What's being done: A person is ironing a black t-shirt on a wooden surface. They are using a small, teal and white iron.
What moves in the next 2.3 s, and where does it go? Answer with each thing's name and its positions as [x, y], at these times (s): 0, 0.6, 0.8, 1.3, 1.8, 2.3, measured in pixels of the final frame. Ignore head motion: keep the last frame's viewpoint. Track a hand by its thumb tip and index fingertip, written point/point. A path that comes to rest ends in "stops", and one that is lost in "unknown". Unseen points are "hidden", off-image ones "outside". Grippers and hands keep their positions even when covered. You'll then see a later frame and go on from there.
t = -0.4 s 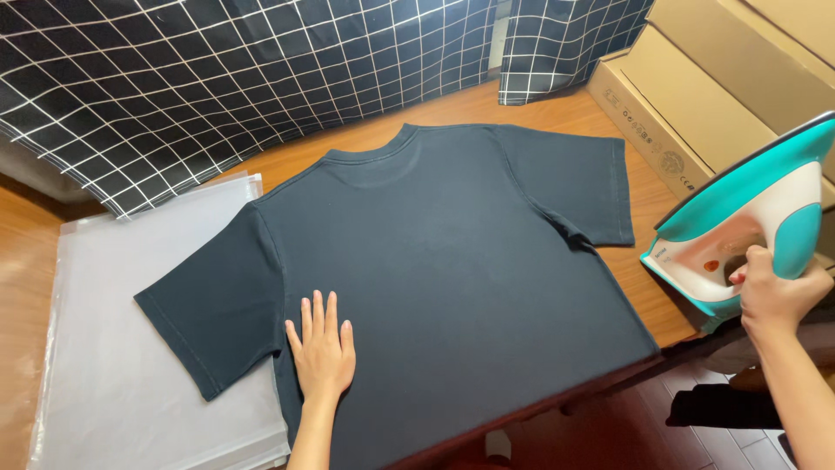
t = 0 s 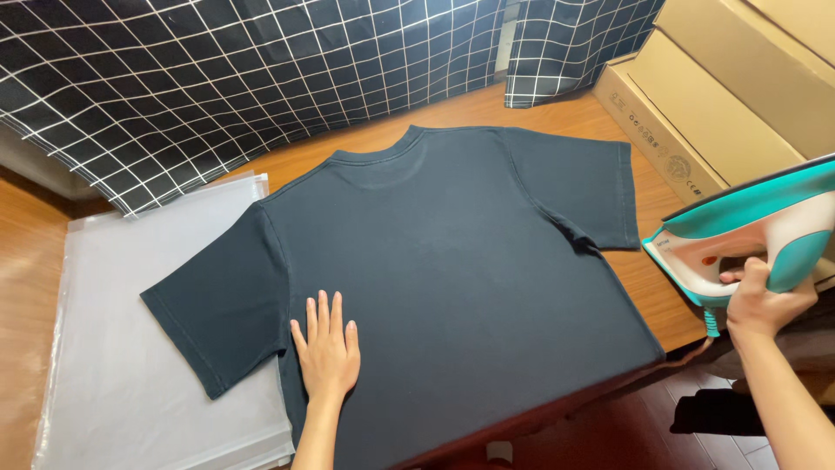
teal and white iron: [746, 238] [711, 247] [696, 252] stops
black t-shirt: [436, 283] [436, 283] [436, 283] [431, 278] [428, 252] [426, 253]
left hand: [350, 325]/[336, 294] [352, 326]/[336, 296] [362, 321]/[343, 290] [368, 307]/[350, 276] [366, 278]/[348, 249] [311, 319]/[296, 308]

